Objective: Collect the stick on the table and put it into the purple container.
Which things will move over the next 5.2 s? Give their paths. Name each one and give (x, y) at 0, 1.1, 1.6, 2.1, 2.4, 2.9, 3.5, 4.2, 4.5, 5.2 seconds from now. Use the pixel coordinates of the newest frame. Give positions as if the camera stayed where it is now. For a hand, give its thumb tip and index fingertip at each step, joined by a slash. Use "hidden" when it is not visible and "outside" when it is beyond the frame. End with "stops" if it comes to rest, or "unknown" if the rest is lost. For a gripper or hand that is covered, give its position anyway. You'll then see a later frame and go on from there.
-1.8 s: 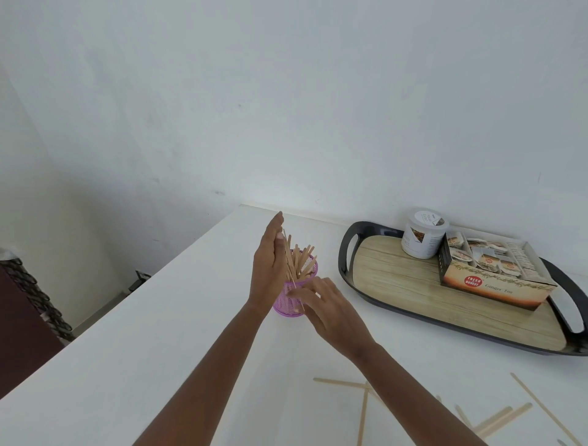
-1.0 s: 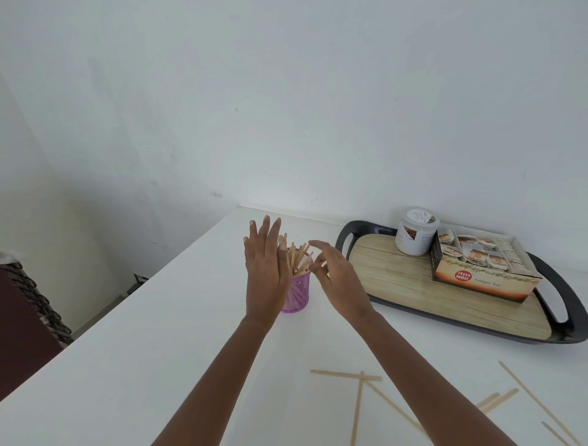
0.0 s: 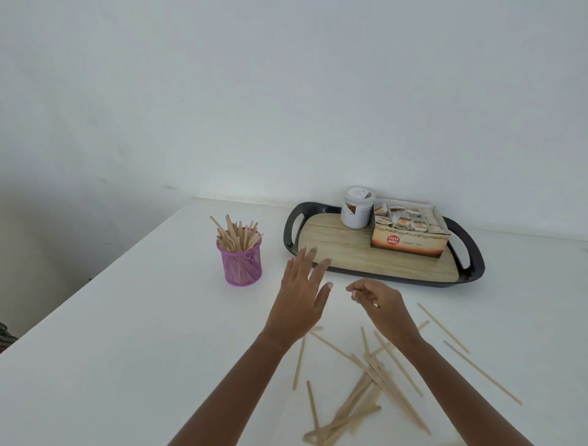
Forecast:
bunch of wooden sticks: hidden hidden hidden hidden (368, 367) (369, 365) (350, 334) (341, 333) stops
bunch of wooden sticks: hidden hidden hidden hidden (423, 369) (420, 366) (408, 346) (399, 334) (399, 327) (392, 327)
left hand: (328, 279)/(328, 252) outside/(501, 425) outside/(455, 357) (458, 389)/(401, 317) (335, 334)/(305, 310) (385, 355)/(337, 327) (361, 337)/(363, 332) (339, 323)/(349, 323) (340, 326)/(353, 316) (334, 324)/(345, 314)
right hand: (356, 292)/(347, 290) (522, 415)/(512, 406) (524, 444)/(505, 433) (484, 405)/(475, 383) (454, 355)/(452, 334) (415, 355)/(423, 336) (411, 350)/(406, 340) (411, 335)/(403, 324) (411, 334)/(400, 336) (403, 337)/(389, 342)

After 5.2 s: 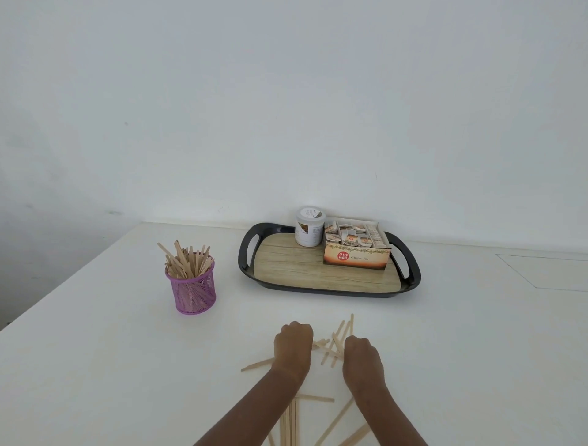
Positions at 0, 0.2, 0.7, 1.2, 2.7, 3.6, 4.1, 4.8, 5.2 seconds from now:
bunch of wooden sticks: (294, 350) (293, 350) (290, 342) (250, 282) (190, 258) hidden hidden hidden hidden
bunch of wooden sticks: (345, 341) (344, 342) (355, 352) (282, 277) (202, 254) hidden hidden hidden hidden
bunch of wooden sticks: (289, 423) (289, 423) (289, 423) (289, 423) (289, 423) (289, 423) (289, 422) (300, 426) (299, 389)
bunch of wooden sticks: hidden hidden hidden hidden (334, 343) (334, 343) (361, 375) (358, 383) (354, 379)
left hand: (290, 344)/(300, 334) (290, 345)/(299, 334) (292, 328)/(292, 340) (251, 273)/(260, 268) (189, 243)/(189, 228) (271, 306)/(277, 283) (309, 385)/(303, 347) (292, 407)/(302, 391) (288, 378)/(287, 374)
right hand: (355, 350)/(342, 356) (352, 351)/(351, 356) (347, 336)/(345, 343) (286, 265)/(277, 259) (200, 247)/(202, 250) (338, 317)/(325, 311) (366, 360)/(345, 343) (372, 378)/(349, 370) (352, 368)/(353, 363)

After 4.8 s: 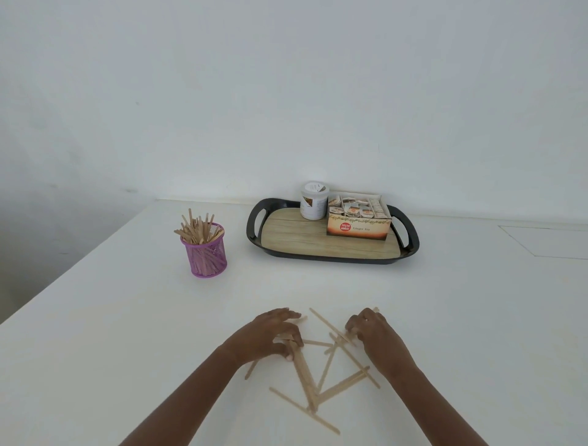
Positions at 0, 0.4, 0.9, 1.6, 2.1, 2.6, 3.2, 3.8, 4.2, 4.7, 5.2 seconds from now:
bunch of wooden sticks: (302, 370) (302, 338) (294, 318) (293, 311) (260, 252) (242, 241) (181, 172) (190, 184) (195, 191) (188, 213) hidden
bunch of wooden sticks: (354, 333) (351, 329) (345, 329) (340, 321) (342, 324) (324, 299) (228, 200) (218, 229) hidden hidden hidden
left hand: (295, 351)/(304, 340) (292, 329)/(291, 326) (286, 326)/(301, 309) (265, 360)/(280, 338) (253, 266)/(262, 264) (249, 250)/(256, 249) (196, 188)/(200, 180) (202, 209)/(210, 205) (206, 220)/(213, 222) (187, 213)/(200, 195) (221, 285)/(238, 265)
right hand: (367, 330)/(346, 324) (349, 321)/(351, 318) (365, 334)/(351, 326) (357, 323)/(342, 322) (352, 325)/(344, 325) (325, 289)/(315, 294) (232, 197)/(226, 195) (215, 200)/(217, 188) (205, 202)/(206, 204) (209, 222)/(207, 216) (269, 251)/(270, 257)

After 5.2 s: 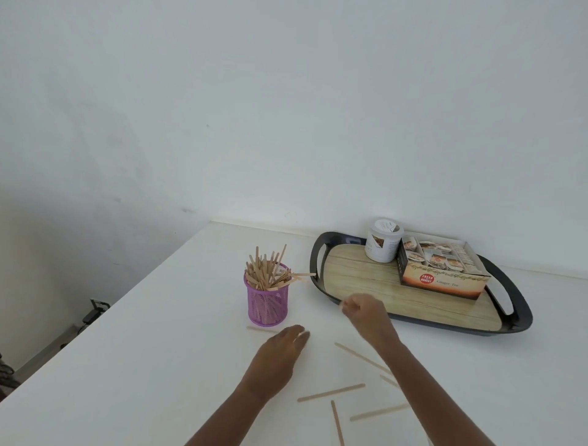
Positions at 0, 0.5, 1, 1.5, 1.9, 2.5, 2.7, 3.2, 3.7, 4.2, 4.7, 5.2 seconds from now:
small bunch of wooden sticks: hidden (276, 348) (338, 392) (344, 401) (348, 402) (339, 407) (340, 410) (361, 379) (359, 389) (347, 391) (345, 387) (294, 260)
small bunch of wooden sticks: hidden (395, 358) (442, 397) (444, 419) (448, 422) (446, 445) outside (439, 421) (400, 406) (400, 412) (414, 366) (351, 267)
left hand: (286, 341)/(305, 317) (279, 354)/(283, 339) (364, 377)/(359, 377) outside/(370, 393) (365, 400)/(361, 394) (368, 389)/(363, 384) (368, 390)/(361, 383) (381, 371)/(375, 368) (374, 423)/(375, 371) (349, 382)/(344, 376) (336, 378)/(338, 397) (288, 268)/(299, 260)
right hand: (343, 304)/(343, 312) (403, 344)/(395, 350) (457, 392)/(435, 379) outside/(444, 404) outside/(439, 401) (460, 435)/(455, 445) (459, 437)/(447, 437) (443, 422)/(442, 425) (381, 409)/(400, 398) (416, 408)/(404, 398) (425, 364)/(424, 368) (350, 273)/(348, 269)

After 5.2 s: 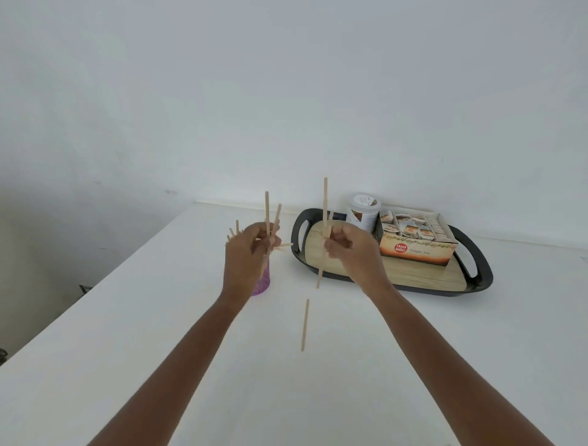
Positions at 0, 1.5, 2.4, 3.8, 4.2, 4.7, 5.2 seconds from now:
wooden stick: (305, 325) (305, 325) (305, 325) (325, 349) (315, 325) (248, 206) (234, 189)
wooden stick: outside outside outside (380, 400) (374, 370) (306, 210) (270, 221)
wooden stick: hidden hidden hidden (417, 430) (394, 390) (296, 233) (254, 228)
left hand: (266, 237)/(276, 230) (217, 218)/(222, 208) (298, 317)/(304, 300) (303, 349)/(312, 343) (299, 344)/(304, 342) (252, 229)/(254, 214) (243, 210)/(243, 201)
right hand: (325, 240)/(322, 237) (284, 244)/(281, 243) (321, 283)/(319, 286) (402, 402)/(393, 401) (394, 379)/(386, 382) (303, 226)/(296, 218) (260, 220)/(263, 213)

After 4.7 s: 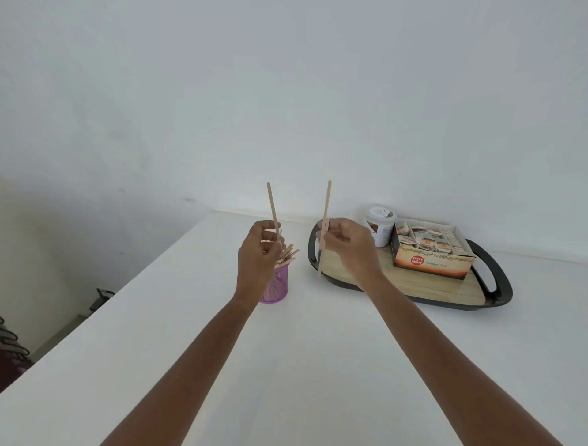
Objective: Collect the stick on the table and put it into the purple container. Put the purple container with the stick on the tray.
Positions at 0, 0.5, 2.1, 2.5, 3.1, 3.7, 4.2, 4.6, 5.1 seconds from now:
purple mesh container: (274, 280) (274, 280) (275, 278) (364, 324) (410, 349) (410, 353) (410, 343) (413, 342) (415, 342)
wooden stick: (274, 216) (259, 200) hidden hidden hidden hidden hidden hidden hidden
wooden stick: (325, 221) (286, 228) hidden hidden hidden hidden hidden hidden hidden
wooden stick: (322, 244) (280, 241) hidden hidden hidden hidden hidden hidden hidden
left hand: (277, 239)/(279, 225) (267, 220)/(267, 211) (292, 290)/(264, 267) (376, 344)/(355, 305) (433, 381)/(400, 323) (429, 381)/(394, 321) (424, 374)/(394, 318) (407, 376)/(387, 320) (408, 379)/(387, 327)
right hand: (326, 236)/(318, 228) (282, 230)/(284, 223) (340, 312)/(334, 303) (345, 336)/(394, 283) (391, 294)/(448, 259) (423, 281)/(417, 273) (411, 352)/(423, 308) (389, 359)/(417, 311) (378, 354)/(427, 318)

